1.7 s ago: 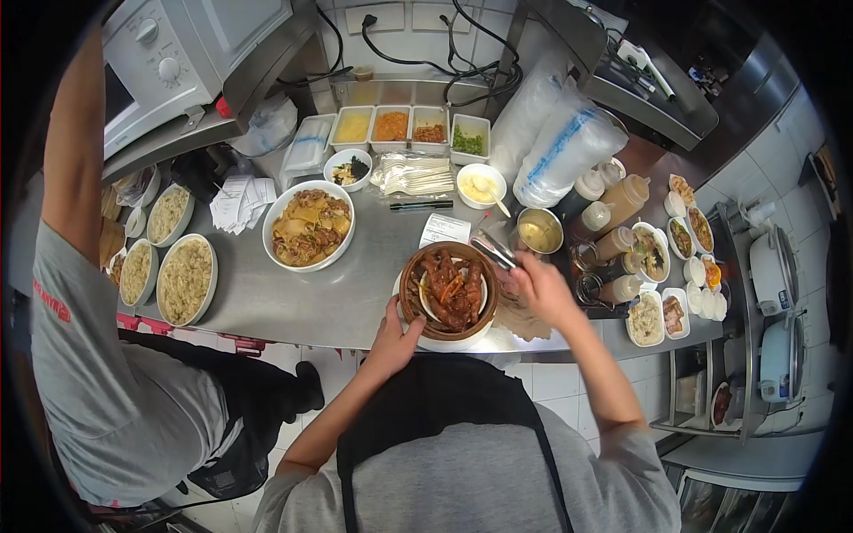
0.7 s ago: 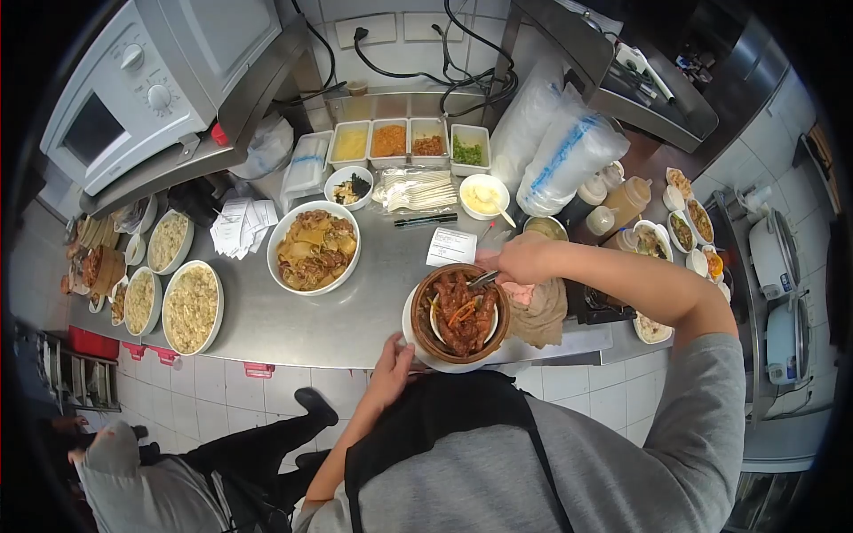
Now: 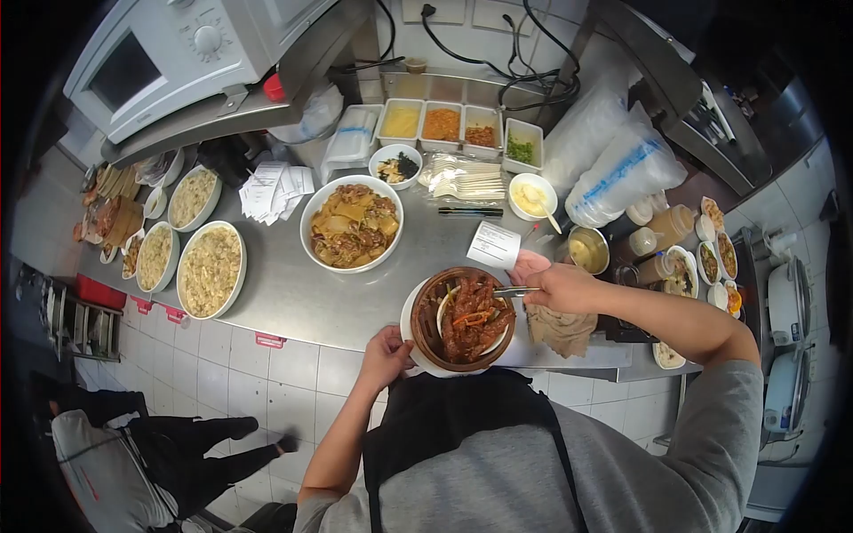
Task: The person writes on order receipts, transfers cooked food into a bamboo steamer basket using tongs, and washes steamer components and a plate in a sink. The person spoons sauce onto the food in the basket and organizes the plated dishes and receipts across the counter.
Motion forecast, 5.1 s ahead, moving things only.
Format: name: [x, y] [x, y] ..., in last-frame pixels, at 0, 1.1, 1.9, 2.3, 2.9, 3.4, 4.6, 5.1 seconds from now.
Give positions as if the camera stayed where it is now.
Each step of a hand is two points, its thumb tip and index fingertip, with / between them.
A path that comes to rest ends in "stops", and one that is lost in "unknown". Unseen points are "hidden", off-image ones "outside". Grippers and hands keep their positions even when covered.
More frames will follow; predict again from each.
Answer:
round bamboo steamer basket: [461, 320] [385, 323] [386, 322] [359, 349] [573, 465] outside outside outside
round white plate: [450, 326] [380, 328] [379, 340] [336, 367] [498, 413] [626, 503] outside outside
small dish of braised chicken feet: [473, 318] [441, 253] [440, 254] [440, 254] [440, 254] hidden hidden hidden
metal tongs: [516, 290] [487, 244] [532, 302] [532, 302] [532, 302] hidden hidden hidden
left hand: [411, 340]/[412, 333] [340, 347]/[337, 335] [342, 357]/[341, 345] [298, 363]/[317, 353] [465, 378]/[463, 365] [618, 488]/[611, 481] outside outside
right hand: [528, 300]/[534, 292] [488, 251]/[499, 246] [444, 327]/[457, 289] [402, 356]/[397, 338] [577, 500]/[573, 485] outside outside outside

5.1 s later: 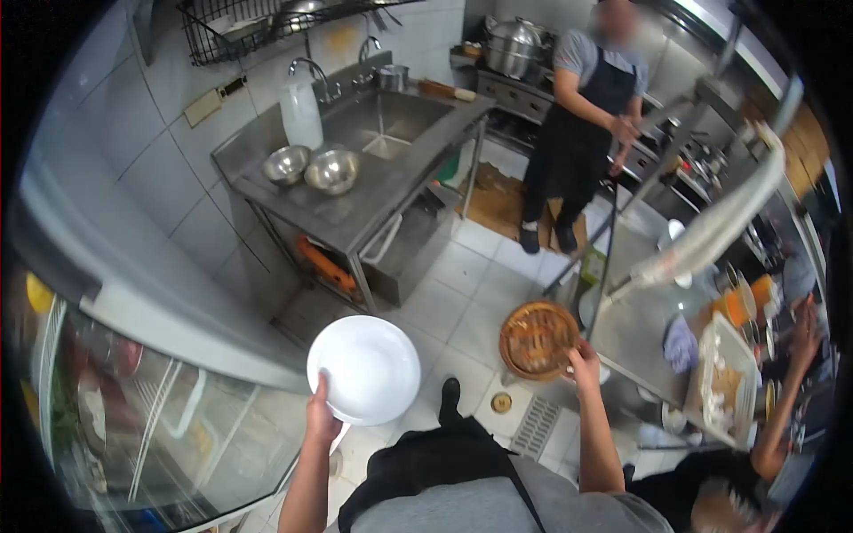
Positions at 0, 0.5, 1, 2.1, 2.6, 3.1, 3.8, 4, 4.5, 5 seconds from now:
round bamboo steamer basket: [540, 340] [452, 146] [408, 102] [395, 136] [402, 120] [403, 110] [377, 116] [375, 116] [400, 85] [434, 89]
round white plate: [364, 370] [322, 275] [338, 170] [419, 178] [425, 192] [419, 192] [423, 185] [433, 186] [391, 123] [392, 111]
left hand: [319, 374]/[334, 370] [287, 292]/[300, 288] [308, 177]/[314, 184] [439, 191]/[432, 197] [449, 186]/[436, 210] [438, 188]/[429, 211] [444, 182]/[431, 203] [456, 182]/[441, 203] [378, 127]/[379, 135] [382, 103]/[376, 107]
right hand: [568, 348]/[570, 342] [477, 141]/[479, 114] [407, 95]/[401, 77] [383, 127]/[381, 136] [411, 106]/[406, 109] [413, 102]/[404, 93] [393, 115]/[388, 107] [389, 109]/[385, 114] [397, 78]/[392, 69] [437, 77]/[438, 73]

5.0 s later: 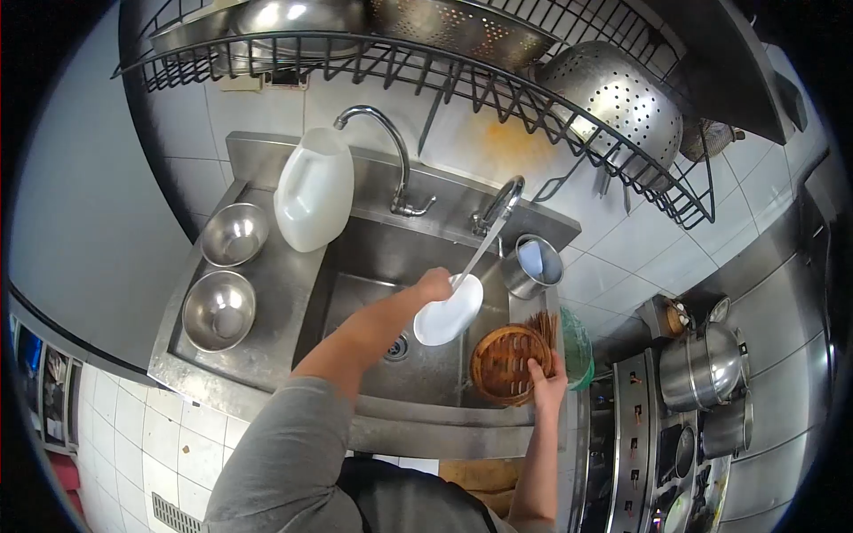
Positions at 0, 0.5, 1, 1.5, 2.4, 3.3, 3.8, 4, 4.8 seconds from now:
round bamboo steamer basket: [512, 364] [505, 362] [504, 370] [489, 364] [387, 312] [393, 340] [225, 411] [168, 432] [73, 459]
round white plate: [448, 310] [455, 309] [461, 316] [423, 308] [381, 331] [385, 361] [225, 428] [171, 445] [77, 467]
left hand: [452, 288]/[445, 282] [464, 288]/[457, 281] [468, 291]/[461, 287] [418, 298]/[419, 286] [334, 307]/[352, 311] [333, 330]/[347, 338] unknown
right hand: [532, 360]/[552, 350] [526, 358]/[544, 346] [525, 368]/[543, 356] [517, 358]/[528, 341] [443, 251]/[438, 261] [494, 255]/[487, 252] unknown

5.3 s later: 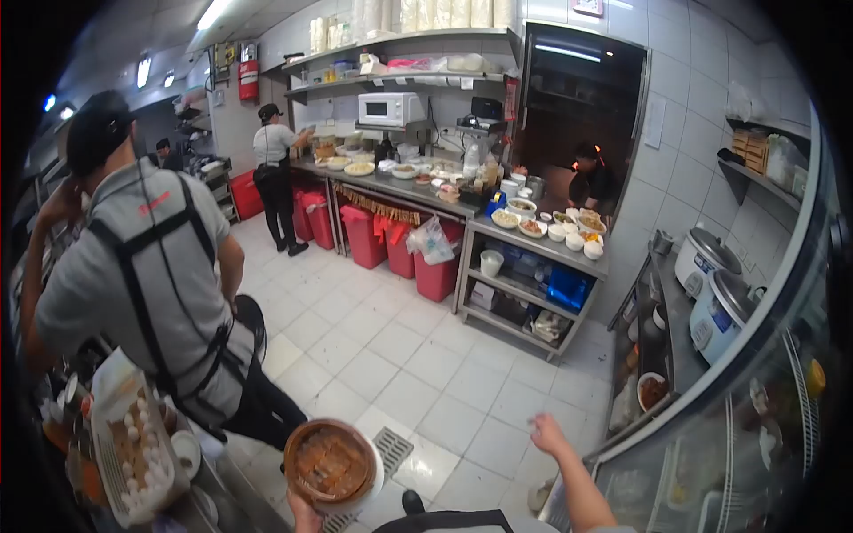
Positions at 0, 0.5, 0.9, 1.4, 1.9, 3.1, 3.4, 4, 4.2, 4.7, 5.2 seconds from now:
round bamboo steamer basket: [329, 465] [346, 330] [342, 283] [353, 220] [378, 191] [394, 182] [394, 181] [398, 190] [396, 183] [399, 181] [405, 180]
round white plate: [343, 473] [356, 337] [351, 290] [359, 225] [382, 195] [395, 184] [396, 183] [395, 192] [394, 184] [396, 182] [402, 182]
metal tongs: hidden hidden hidden [436, 188] [436, 188] [429, 182] [426, 183] [428, 182] [427, 177] [431, 178] [428, 164]
left hand: [291, 476]/[303, 467] [321, 345]/[329, 341] [323, 297]/[328, 294] [338, 225]/[341, 225] [368, 194]/[370, 195] [382, 177]/[386, 182] [382, 177]/[385, 182] [379, 187]/[386, 193] [379, 179]/[388, 187] [385, 175]/[385, 185] [395, 175]/[390, 186]
right hand: [533, 435]/[530, 424] [542, 453]/[544, 459] [470, 283]/[468, 282] [473, 291]/[475, 296] [431, 197]/[431, 200] [427, 181]/[427, 185] [424, 182]/[423, 184] [425, 182]/[425, 183] [424, 177]/[424, 178] [428, 178]/[429, 179] [425, 164]/[426, 165]

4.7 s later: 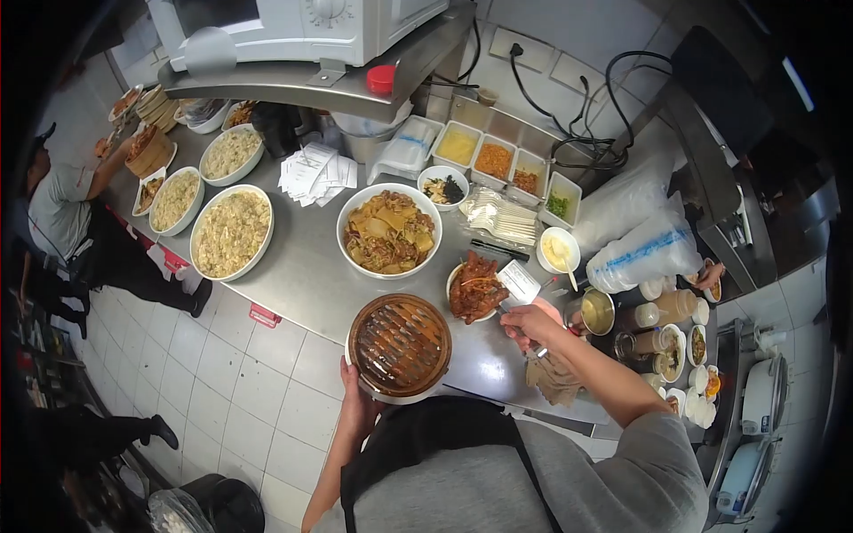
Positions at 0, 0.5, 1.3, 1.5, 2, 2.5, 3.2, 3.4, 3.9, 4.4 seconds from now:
round bamboo steamer basket: [400, 345] [420, 329] [424, 328] [424, 328] [423, 338] [432, 339] [460, 325] [460, 325] [461, 321] [473, 336]
round white plate: [395, 356] [413, 342] [416, 340] [417, 340] [431, 334] [439, 336] [460, 331] [460, 331] [462, 331] [483, 346]
small dish of braised chicken feet: [476, 289] [468, 293] [425, 329] [424, 328] [424, 338] [431, 340] [460, 325] [460, 325] [462, 320] [470, 332]
metal tongs: [517, 329] [532, 322] [520, 314] [487, 303] [484, 336] [487, 287] [505, 287] stops
white paper order receipt: [518, 281] [518, 281] [518, 281] [518, 281] [518, 281] [518, 281] [526, 272] [534, 273] stops
left hand: [352, 364]/[351, 352] [389, 351]/[369, 348] [418, 395]/[357, 345] [426, 395]/[367, 339] [437, 393]/[377, 330] [445, 394]/[395, 331] [439, 385]/[403, 325] [404, 362]/[387, 331] [412, 316]/[421, 310] [437, 332]/[460, 325]
right hand: [503, 320]/[506, 324] [514, 315]/[520, 323] [509, 311]/[518, 321] [481, 286]/[478, 296] [478, 319]/[482, 323] [480, 294]/[487, 284] [537, 296]/[534, 281] [540, 309]/[536, 301] [492, 357]/[494, 344] [639, 363]/[641, 363]

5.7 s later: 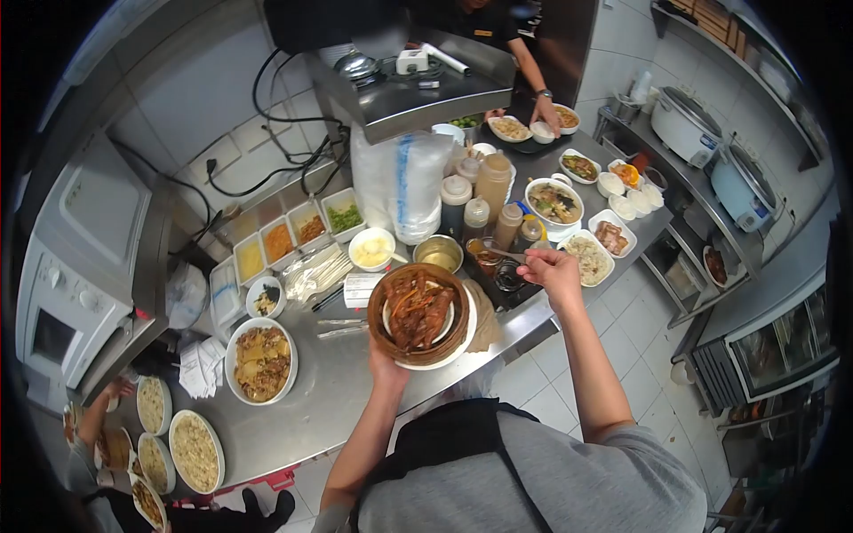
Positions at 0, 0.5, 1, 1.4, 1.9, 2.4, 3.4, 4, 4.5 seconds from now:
round bamboo steamer basket: [418, 313] [420, 311] [406, 327] [376, 363] [382, 353] [422, 324] [427, 325] [433, 324] [443, 324]
round white plate: [429, 322] [430, 320] [418, 333] [389, 363] [396, 356] [433, 333] [436, 332] [440, 332] [448, 335]
small dish of braised chicken feet: [418, 310] [420, 311] [405, 325] [373, 363] [380, 355] [422, 321] [428, 323] [433, 324] [443, 327]
metal sauce spoon: [501, 253] [441, 288] [530, 246] [519, 263] [516, 273] [528, 271] [513, 267] [528, 273] [463, 294]
left hand: [373, 326]/[389, 309] [372, 325]/[389, 309] [359, 340]/[377, 323] [337, 383]/[351, 365] [343, 373]/[358, 354] [378, 334]/[395, 318] [379, 334]/[396, 317] [386, 333]/[402, 319] [390, 330]/[407, 313]
right hand: [530, 257]/[526, 253] [485, 282]/[477, 276] [540, 240]/[537, 233] [526, 249]/[527, 248] [527, 263]/[524, 266] [560, 261]/[552, 264] [525, 265]/[525, 262] [561, 266]/[554, 268] [501, 290]/[492, 290]

